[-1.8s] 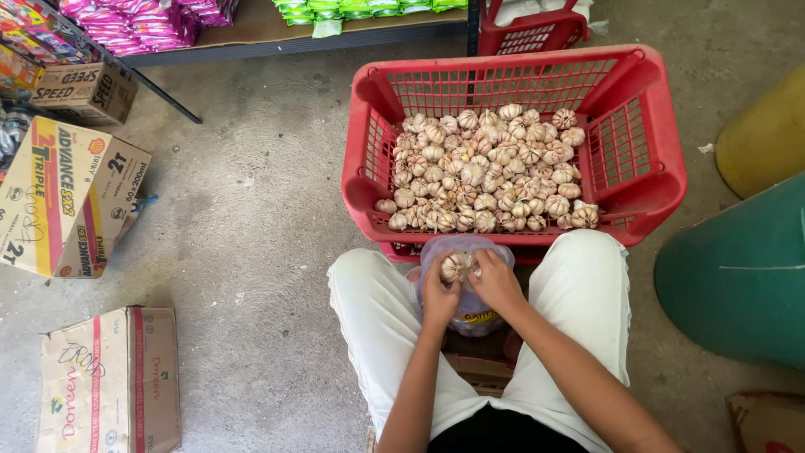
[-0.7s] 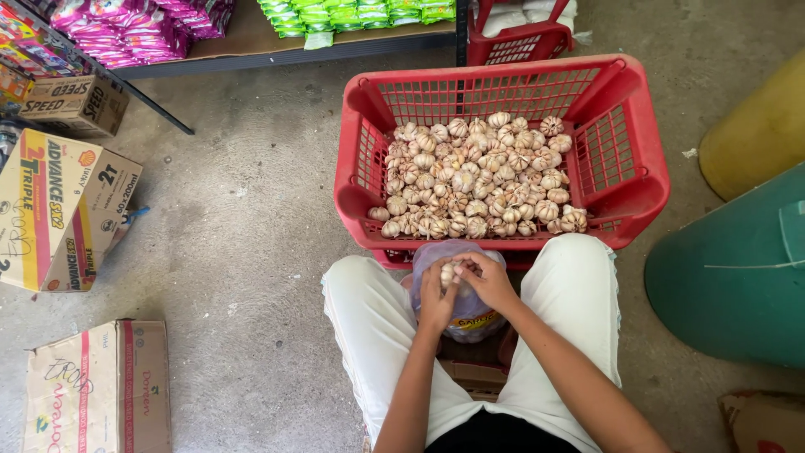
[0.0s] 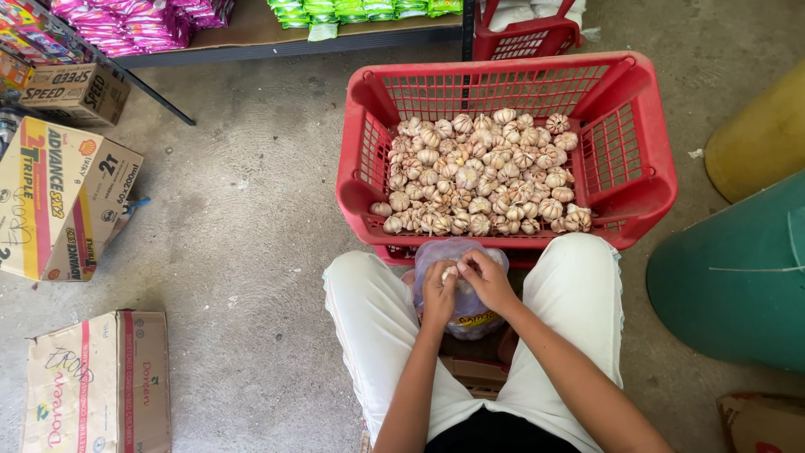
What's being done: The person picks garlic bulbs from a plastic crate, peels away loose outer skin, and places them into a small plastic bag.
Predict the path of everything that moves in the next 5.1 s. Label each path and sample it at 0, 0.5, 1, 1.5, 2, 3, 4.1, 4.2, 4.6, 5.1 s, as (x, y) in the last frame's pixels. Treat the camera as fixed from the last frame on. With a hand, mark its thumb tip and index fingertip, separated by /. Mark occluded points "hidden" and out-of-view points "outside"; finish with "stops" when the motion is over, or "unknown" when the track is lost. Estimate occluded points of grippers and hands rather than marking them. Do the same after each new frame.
left hand: (453, 269)/(455, 265) (468, 281)/(452, 262) (465, 276)/(454, 259) (452, 268)/(453, 259) (450, 269)/(445, 260) (443, 267)/(444, 248) (464, 278)/(454, 253) (463, 277)/(456, 255) (463, 279)/(440, 247) (474, 284)/(456, 257)
right hand: (460, 266)/(462, 266) (459, 271)/(452, 259) (467, 259)/(464, 253) (468, 258)/(464, 252) (468, 256)/(475, 261) (455, 274)/(464, 264) (467, 262)/(471, 259) (473, 258)/(479, 257) (469, 263)/(464, 255) (466, 260)/(470, 260)

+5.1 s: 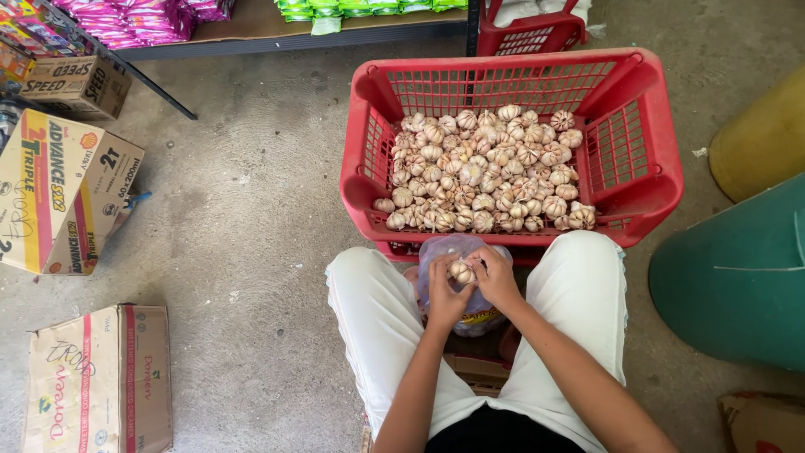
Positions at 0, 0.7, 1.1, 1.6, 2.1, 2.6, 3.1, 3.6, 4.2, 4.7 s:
white garlic bulb: (462, 271) (454, 265) (457, 268) (459, 271) (452, 265) (457, 267) (448, 269) (456, 273) (446, 266) (455, 271)
left hand: (475, 283)/(458, 255) (471, 275)/(443, 251) (472, 279)/(448, 253) (470, 283)/(456, 255) (458, 268)/(447, 248) (461, 273)/(447, 247) (439, 262)/(447, 259) (446, 262)/(456, 263) (437, 261)/(444, 247) (450, 264)/(456, 251)
right hand: (468, 258)/(472, 258) (469, 261)/(464, 260) (468, 261)/(470, 259) (471, 260)/(472, 260) (463, 265)/(464, 258) (470, 261)/(470, 262) (458, 274)/(458, 263) (465, 266)/(468, 266) (452, 282)/(454, 262) (465, 265)/(468, 263)

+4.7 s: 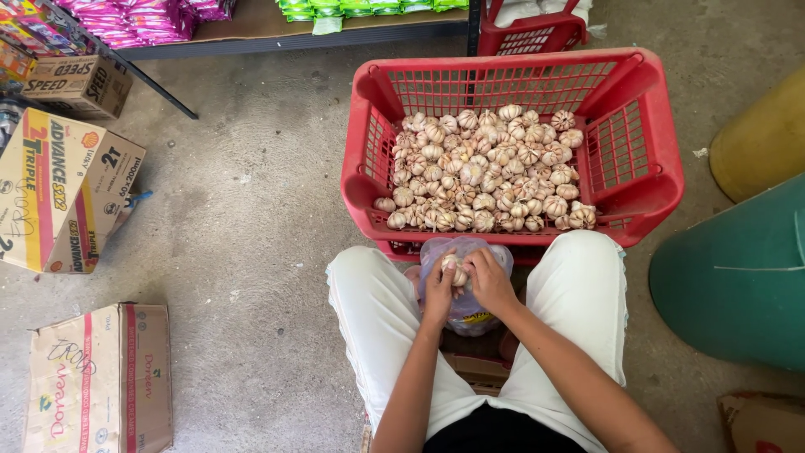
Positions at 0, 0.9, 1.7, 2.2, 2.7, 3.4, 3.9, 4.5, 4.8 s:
left hand: (451, 262)/(456, 250) (463, 269)/(453, 248) (455, 273)/(449, 254) (442, 265)/(446, 250) (451, 268)/(450, 254) (466, 287)/(452, 263) (466, 284)/(448, 260) (467, 286)/(452, 263) (464, 285)/(440, 261)

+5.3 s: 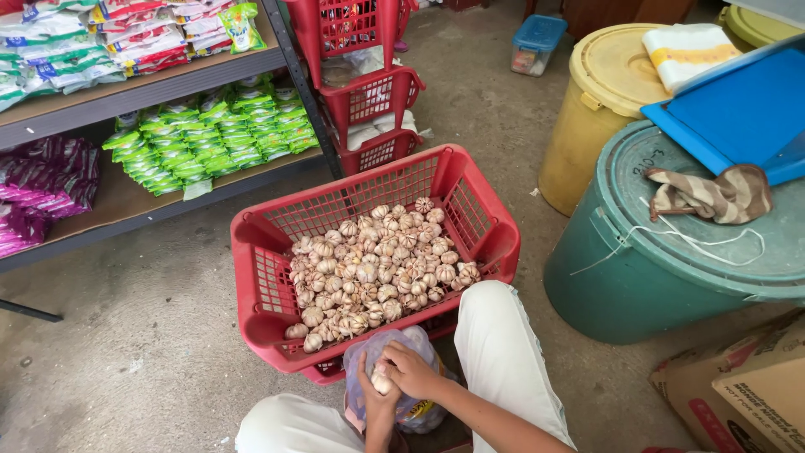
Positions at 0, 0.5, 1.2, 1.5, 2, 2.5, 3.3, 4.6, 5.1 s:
white garlic bulb: (381, 379) (379, 376) (379, 373) (378, 375) (374, 370) (378, 372) (381, 371) (387, 362) (383, 364)
left hand: (397, 377)/(364, 353) (400, 377)/(370, 349) (395, 378)/(380, 356) (391, 384)/(378, 359) (389, 375)/(368, 356) (398, 369)/(376, 356) (394, 375)/(374, 356) (372, 364)/(375, 344) (381, 361)/(378, 346)
right hand: (380, 368)/(389, 364) (377, 371)/(390, 368) (381, 368)/(376, 364) (383, 369)/(382, 366) (384, 357)/(391, 359) (371, 368)/(385, 360) (379, 358)/(388, 366) (399, 377)/(388, 355) (393, 374)/(393, 358)

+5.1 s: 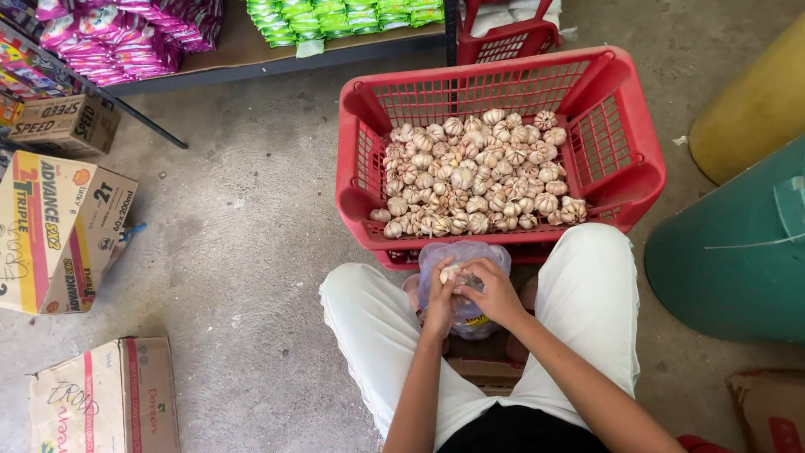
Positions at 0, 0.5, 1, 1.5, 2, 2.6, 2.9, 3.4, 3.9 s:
left hand: (450, 273)/(450, 259) (469, 287)/(460, 263) (470, 289)/(458, 265) (466, 288)/(459, 269) (447, 271)/(457, 275) (457, 282)/(462, 273) (457, 283)/(455, 262) (471, 285)/(455, 261) (469, 286)/(451, 263)
right hand: (459, 289)/(463, 275) (466, 275)/(470, 274) (467, 271)/(471, 269) (476, 263)/(472, 254) (462, 287)/(461, 273) (475, 267)/(477, 269) (478, 269)/(472, 261) (474, 276)/(474, 270) (470, 278)/(475, 276)

